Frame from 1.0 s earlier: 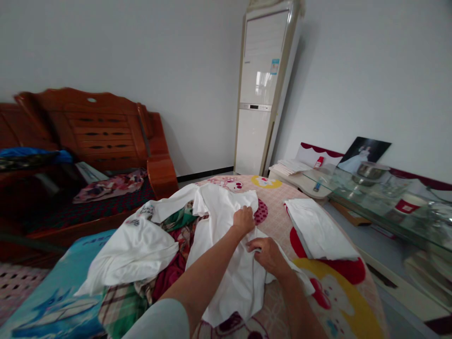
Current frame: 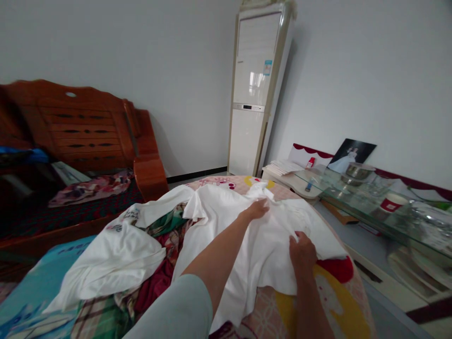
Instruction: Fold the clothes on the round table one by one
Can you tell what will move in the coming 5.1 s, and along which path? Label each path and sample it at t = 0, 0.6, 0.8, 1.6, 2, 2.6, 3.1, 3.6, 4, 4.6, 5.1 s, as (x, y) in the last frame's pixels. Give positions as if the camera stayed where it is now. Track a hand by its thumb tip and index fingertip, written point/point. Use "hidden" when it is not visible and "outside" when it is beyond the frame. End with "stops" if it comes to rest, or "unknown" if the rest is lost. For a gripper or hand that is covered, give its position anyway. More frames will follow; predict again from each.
white collared shirt: (251, 243) (236, 246) (236, 246) (237, 245) (239, 241) (239, 239) (233, 243) (230, 244) (231, 242) (235, 244) (233, 247)
left hand: (268, 206)/(270, 202) (197, 219)/(194, 211) (200, 222)/(197, 208) (199, 212)/(195, 192) (189, 211)/(191, 195) (185, 246)/(186, 233) (165, 250)/(175, 240) (234, 255)/(239, 240) (239, 264)/(244, 247) (258, 291)/(266, 268) (263, 320)/(275, 292)
right hand: (294, 236)/(294, 234) (260, 238)/(258, 236) (256, 242)/(253, 243) (258, 241)/(254, 242) (258, 241)/(254, 244) (219, 287)/(217, 265) (206, 300)/(209, 311) (287, 252)/(286, 242) (299, 257)/(304, 261) (314, 262)/(312, 254) (290, 249)/(288, 238)

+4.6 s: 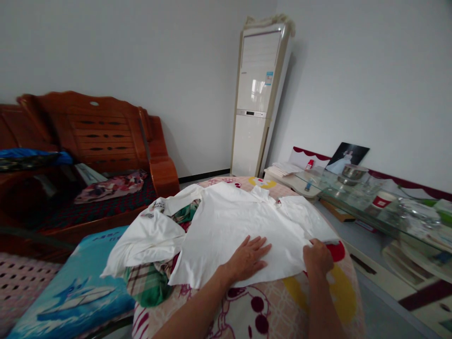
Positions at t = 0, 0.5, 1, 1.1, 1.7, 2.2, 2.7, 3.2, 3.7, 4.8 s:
white collared shirt: (244, 232) (243, 232) (242, 231) (242, 231) (241, 236) (252, 236) (251, 236) (249, 235) (248, 234) (264, 236)
left hand: (265, 266)/(271, 249) (270, 285)/(279, 266) (271, 289)/(280, 268) (271, 289)/(279, 268) (266, 285)/(277, 272) (239, 214)/(239, 207) (215, 213)/(213, 202) (195, 220)/(197, 207) (200, 207)/(205, 201) (230, 209)/(236, 202)
right hand: (311, 245)/(310, 240) (291, 234)/(289, 226) (259, 227)/(257, 220) (255, 223)/(253, 216) (251, 204)/(248, 200) (263, 217)/(262, 210) (255, 229)/(255, 221) (206, 260)/(200, 251) (183, 253)/(183, 256) (243, 255)/(237, 244)

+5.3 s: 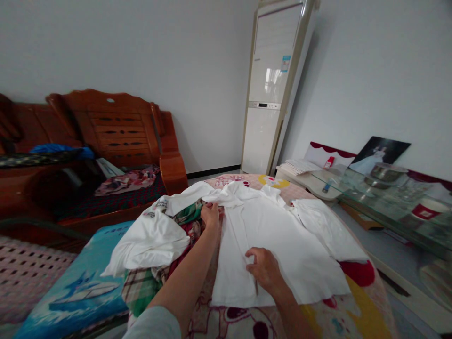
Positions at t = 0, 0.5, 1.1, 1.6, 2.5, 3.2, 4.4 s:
left hand: (216, 201)/(215, 202) (241, 178)/(242, 179) (226, 212)/(229, 201) (225, 208)/(227, 201) (236, 210)/(239, 205) (237, 234)/(239, 222) (255, 253)/(256, 234)
right hand: (252, 266)/(246, 257) (253, 267)/(247, 256) (250, 264)/(246, 261) (251, 211)/(249, 214) (248, 208)/(248, 207) (256, 248)/(255, 251) (272, 251)/(267, 251)

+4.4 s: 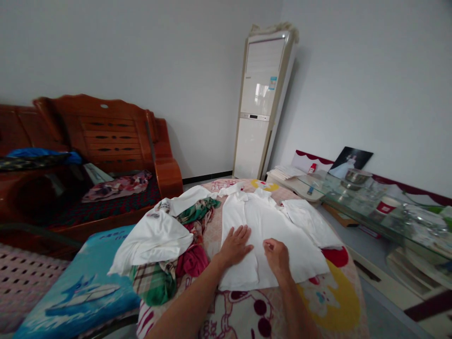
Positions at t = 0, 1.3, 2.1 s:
white collared shirt: (267, 239) (266, 243) (254, 241)
left hand: (252, 247)/(252, 231) (275, 210)/(276, 205) (253, 201)/(256, 190)
right hand: (266, 243)/(262, 244) (304, 241)/(301, 239) (269, 259)/(262, 253)

